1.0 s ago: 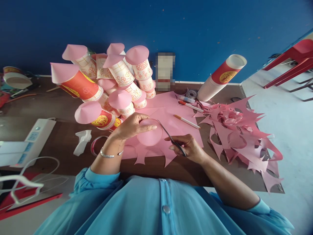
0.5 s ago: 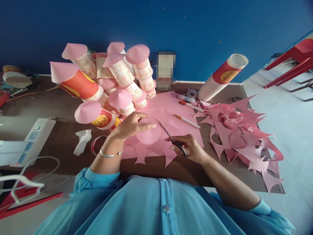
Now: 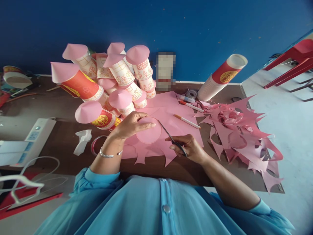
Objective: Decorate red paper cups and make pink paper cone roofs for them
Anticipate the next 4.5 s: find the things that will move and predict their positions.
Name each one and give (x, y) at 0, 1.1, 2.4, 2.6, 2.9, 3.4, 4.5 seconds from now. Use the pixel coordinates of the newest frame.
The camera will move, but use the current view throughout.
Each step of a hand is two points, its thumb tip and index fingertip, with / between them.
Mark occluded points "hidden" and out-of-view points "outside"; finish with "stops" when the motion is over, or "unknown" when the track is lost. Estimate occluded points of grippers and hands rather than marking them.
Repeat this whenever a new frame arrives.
pink paper circle: (149, 131) (149, 131) (149, 135) (149, 135) (148, 135) (148, 135) (164, 126)
black-handled scissors: (173, 140) (172, 140) (172, 140) (172, 140) (172, 141) (172, 140) (191, 123)
left hand: (157, 124)/(144, 126) (157, 123)/(149, 126) (159, 129)/(145, 130) stops
right hand: (168, 147)/(164, 143) (168, 147)/(164, 143) (167, 149)/(163, 143) (167, 149)/(163, 143) (167, 149)/(164, 145) (169, 148)/(165, 144) (176, 133)/(180, 125)

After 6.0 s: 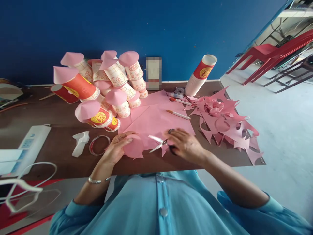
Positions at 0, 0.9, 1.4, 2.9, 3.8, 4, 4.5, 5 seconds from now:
pink paper circle: (133, 146) (147, 121) (159, 113) (147, 112) stops
black-handled scissors: (163, 143) (177, 119) (175, 107) (164, 124) stops
left hand: (133, 138)/(134, 135) (143, 115)/(138, 122) (148, 116)/(145, 105) (147, 112)/(146, 116) (146, 111)/(143, 118) (146, 111)/(144, 117) stops
right hand: (171, 145)/(162, 137) (172, 121)/(174, 117) (165, 114)/(169, 106) (161, 130)/(159, 129) (160, 131)/(157, 127) (159, 131)/(157, 126) (159, 131)/(156, 127) (163, 129)/(159, 125)

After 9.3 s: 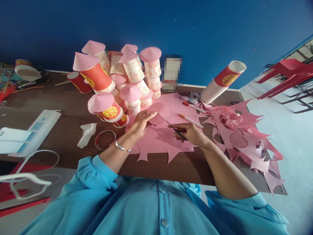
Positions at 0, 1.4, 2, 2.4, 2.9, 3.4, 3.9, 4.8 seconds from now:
pink paper circle: (158, 114) (161, 118) (164, 123) (161, 133) (161, 139) (158, 128) (158, 128) hidden
black-handled scissors: (174, 128) (191, 128) (194, 131) (197, 137) (201, 131) stops
white glue stick: (191, 101) (191, 101) (191, 101) (191, 101) (191, 101) (189, 99) (167, 118) (177, 111)
clear glue stick cap: hidden hidden hidden hidden hidden hidden (160, 118) (170, 112)
left hand: (158, 112)/(157, 114) (161, 117)/(158, 118) (165, 124)/(160, 121) (162, 133)/(154, 131) (154, 141)/(150, 135) (161, 122)/(162, 123) (161, 119)/(160, 112) (159, 120)/(160, 110)
right hand: (171, 136)/(166, 128) (197, 135)/(191, 124) (200, 134)/(195, 126) (202, 135)/(196, 130) (189, 117)/(187, 115) (189, 100)/(191, 96) (168, 119)/(164, 117) (181, 111)/(177, 110)

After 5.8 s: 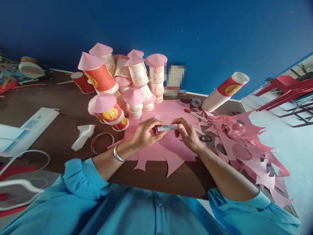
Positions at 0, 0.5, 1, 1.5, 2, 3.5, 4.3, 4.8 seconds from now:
white glue stick: (168, 127) (168, 130) (168, 129) (167, 129) (174, 125) (183, 124) (184, 125) (187, 125)
clear glue stick cap: (159, 129) (160, 129) (160, 130) (159, 129) (160, 125) (157, 120) stops
left hand: (165, 130)/(164, 128) (165, 131)/(164, 129) (165, 132)/(165, 129) (164, 131)/(164, 129) (166, 132)/(164, 118) (157, 148)/(160, 131) (161, 147)/(164, 137) (153, 137)/(161, 133)
right hand: (177, 123)/(176, 132) (176, 123)/(177, 134) (177, 122)/(173, 134) (174, 124)/(175, 130) (179, 124)/(177, 121) (187, 116)/(184, 119) stops

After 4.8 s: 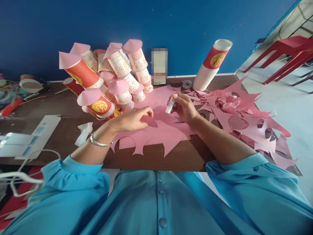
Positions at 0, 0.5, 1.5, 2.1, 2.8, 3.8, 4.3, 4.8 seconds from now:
pink paper circle: (152, 119) (161, 120) (154, 126) stops
white glue stick: (171, 104) (174, 100) (158, 116) (157, 116) (164, 109) (160, 114) (157, 116) (159, 115)
left hand: (145, 123)/(152, 118) (159, 121)/(165, 123) (147, 130)/(154, 131) stops
right hand: (172, 94)/(172, 100) (178, 89)/(176, 96) (152, 118)/(157, 117) (153, 117)/(157, 117) (158, 111)/(163, 111) (156, 115)/(160, 116) (152, 117)/(156, 118) (156, 116)/(159, 116)

